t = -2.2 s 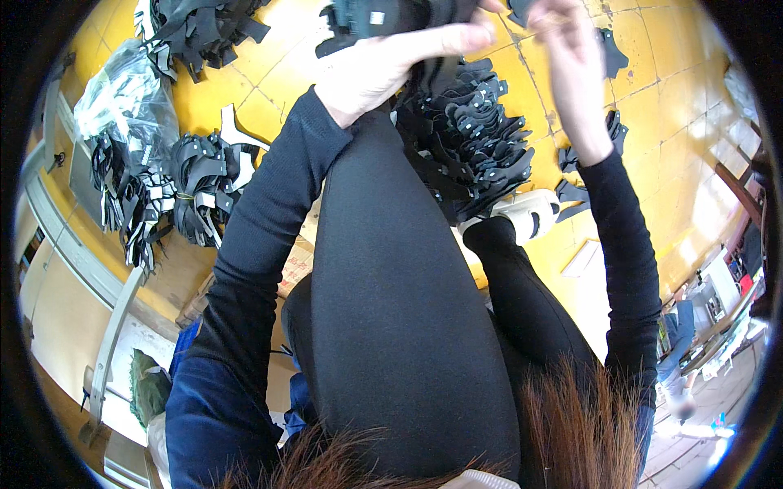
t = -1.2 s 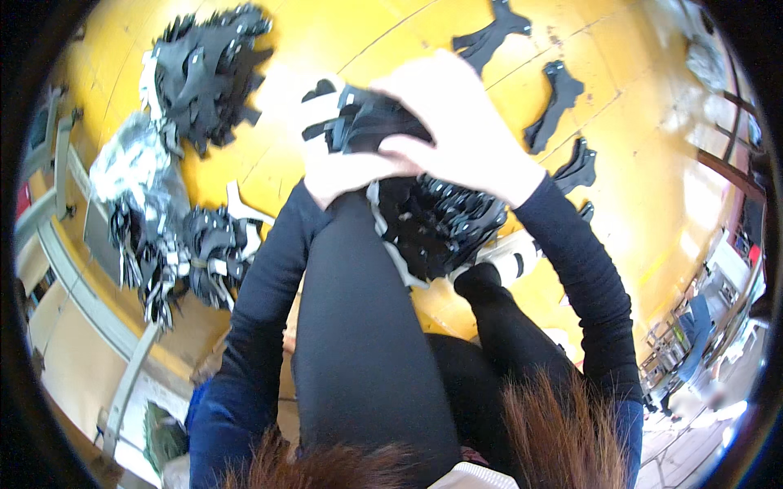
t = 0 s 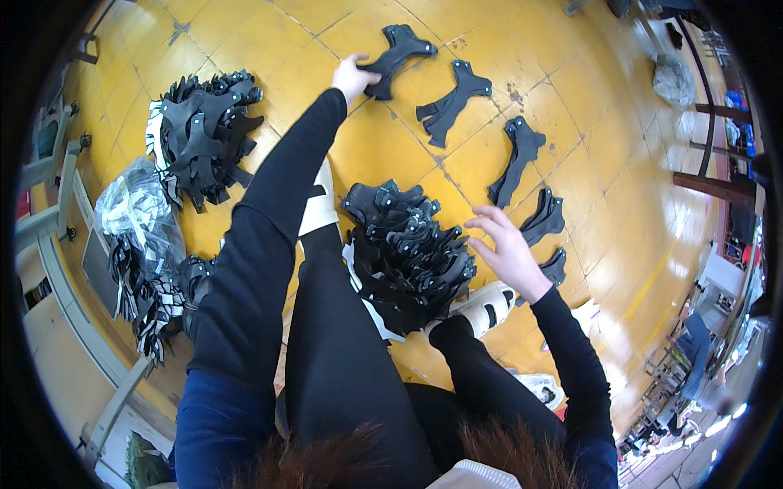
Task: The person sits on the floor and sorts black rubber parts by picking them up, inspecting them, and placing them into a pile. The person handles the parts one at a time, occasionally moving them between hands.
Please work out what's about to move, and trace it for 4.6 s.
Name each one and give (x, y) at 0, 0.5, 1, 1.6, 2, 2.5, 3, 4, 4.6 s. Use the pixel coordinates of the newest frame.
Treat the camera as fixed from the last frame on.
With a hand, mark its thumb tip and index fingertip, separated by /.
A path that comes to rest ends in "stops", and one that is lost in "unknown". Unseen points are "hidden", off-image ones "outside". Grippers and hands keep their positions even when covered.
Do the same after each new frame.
stack of black rubber parts: (395, 55) (391, 81) hidden hidden hidden hidden hidden hidden hidden
left hand: (399, 84)/(388, 62) (345, 157)/(348, 144) (367, 286)/(369, 277) (410, 287)/(404, 286) (394, 303)/(399, 278) (384, 309)/(399, 278) (399, 293)/(411, 262) (398, 274)/(393, 266) (411, 280)/(415, 270)
right hand: (483, 245)/(484, 231) (482, 265)/(479, 252) (460, 259)/(452, 253) (464, 253)/(458, 248) (466, 256)/(460, 255) (461, 255)/(455, 251) (461, 255)/(456, 251) (462, 254)/(456, 248) (420, 286)/(422, 269)

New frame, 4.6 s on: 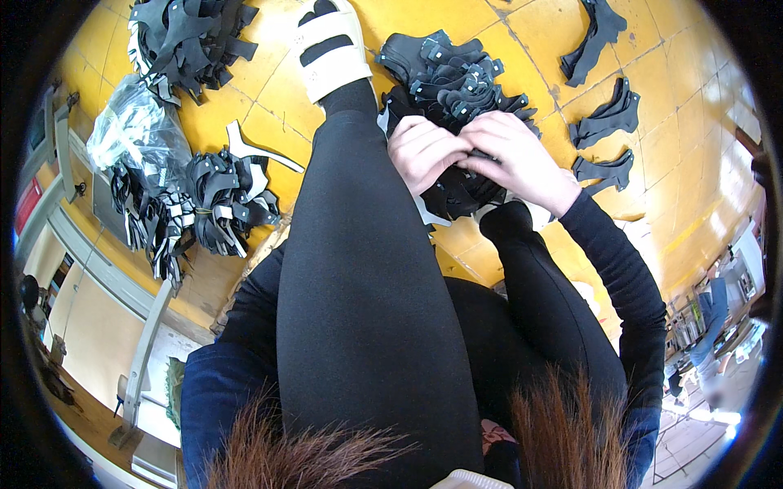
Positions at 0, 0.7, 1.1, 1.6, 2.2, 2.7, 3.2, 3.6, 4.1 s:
black Y-shaped rubber part: hidden (507, 222) (488, 214) (489, 198) (537, 169) (623, 166) (615, 123) stops
left hand: (456, 154)/(461, 142) (453, 200)/(450, 186) (444, 202)/(445, 198) (462, 216)/(488, 182) (508, 218)/(526, 178) (453, 163)/(463, 157) (429, 142)/(436, 123) (421, 166)/(431, 164) (431, 158)/(441, 137)
right hand: (469, 163)/(470, 141) (526, 218)/(520, 207) (500, 222)/(503, 215) (496, 201)/(485, 191) (563, 147)/(545, 129) (642, 157)/(635, 149) (634, 127)/(634, 128) (573, 103)/(574, 86) (501, 129)/(495, 113)

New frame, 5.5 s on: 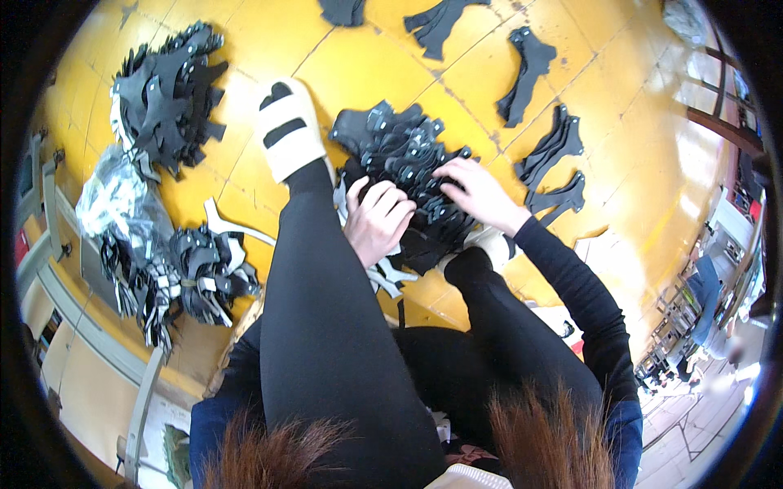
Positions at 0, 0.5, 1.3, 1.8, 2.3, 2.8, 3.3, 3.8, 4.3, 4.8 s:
black Y-shaped rubber part: hidden hidden hidden (418, 134) (394, 113) (330, 88) (347, 120) (369, 133) (345, 122) (361, 117)
black Y-shaped rubber part: hidden hidden hidden hidden hidden hidden (382, 199) (400, 87) hidden hidden
black Y-shaped rubber part: hidden hidden hidden hidden hidden hidden hidden hidden (405, 245) (378, 199)
left hand: (408, 215)/(410, 209) (396, 191)/(395, 184) (402, 194)/(402, 184) (402, 222)/(411, 197) (282, 140)/(274, 84) (373, 74)/(382, 84) (383, 75)/(392, 80) (377, 64)/(410, 81) (368, 83)/(368, 93) (371, 68)/(410, 96)
right hand: (445, 188)/(440, 176) (444, 188)/(438, 176) (438, 189)/(433, 171) (450, 147)/(446, 138) (452, 115)/(444, 117) (441, 177)/(433, 162) (409, 192)/(408, 185) (464, 72)/(454, 70) (428, 262)/(421, 245) (458, 197)/(449, 207)

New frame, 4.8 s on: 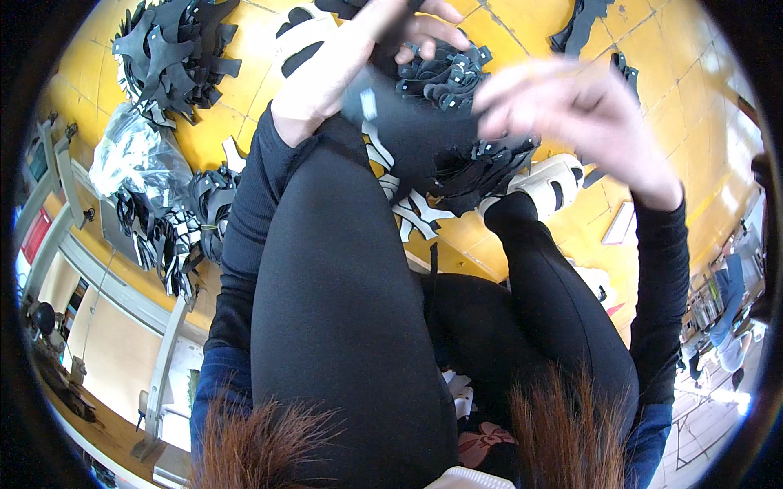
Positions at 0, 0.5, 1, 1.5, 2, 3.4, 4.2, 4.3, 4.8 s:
black Y-shaped rubber part: (389, 34) (378, 53) (374, 52) (356, 58) (350, 60) hidden hidden (348, 59) (348, 60)
left hand: outside/(449, 13) outside outside outside/(351, 16) outside/(338, 14) unknown
right hand: (515, 128)/(500, 141) (488, 61)/(468, 53) (444, 190)/(429, 167) (498, 89)/(489, 76) (491, 115)/(478, 99) (480, 114)/(462, 49) (483, 114)/(477, 50) stops

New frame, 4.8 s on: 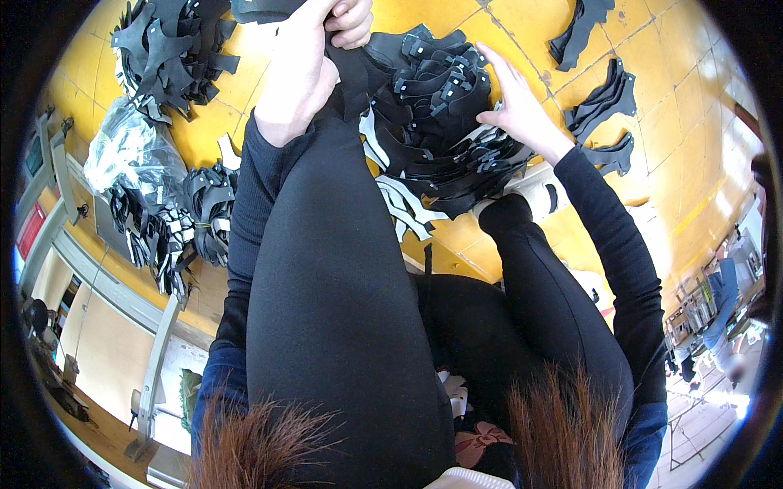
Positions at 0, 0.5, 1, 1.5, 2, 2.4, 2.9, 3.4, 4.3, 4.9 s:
right hand: (479, 115)/(477, 47) (478, 115)/(473, 47) (478, 118)/(464, 70) (476, 104)/(472, 72) (492, 125)/(471, 78) (496, 137)/(482, 122) (497, 138)/(487, 134) (495, 132)/(489, 129) (477, 137)/(475, 126) (458, 122)/(438, 74)

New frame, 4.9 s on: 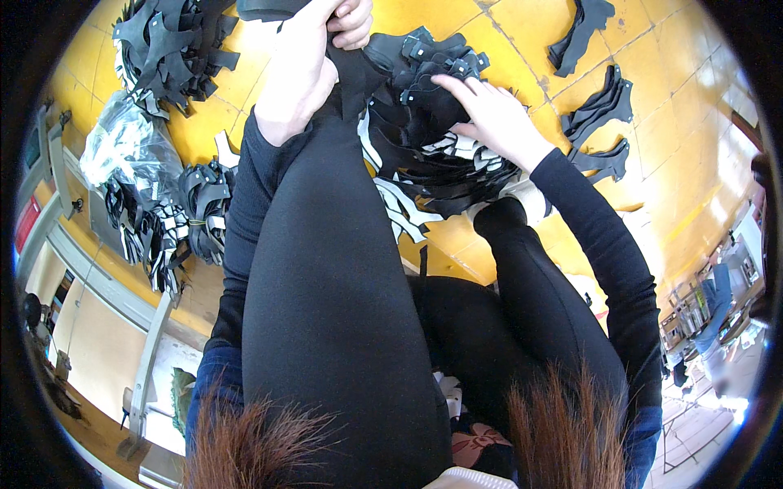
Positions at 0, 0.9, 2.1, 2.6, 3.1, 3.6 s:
right hand: (457, 125)/(439, 76) (427, 99)/(424, 92) (455, 111)/(453, 108) (472, 105)/(460, 64) (476, 101)/(477, 90) (473, 114)/(471, 82)

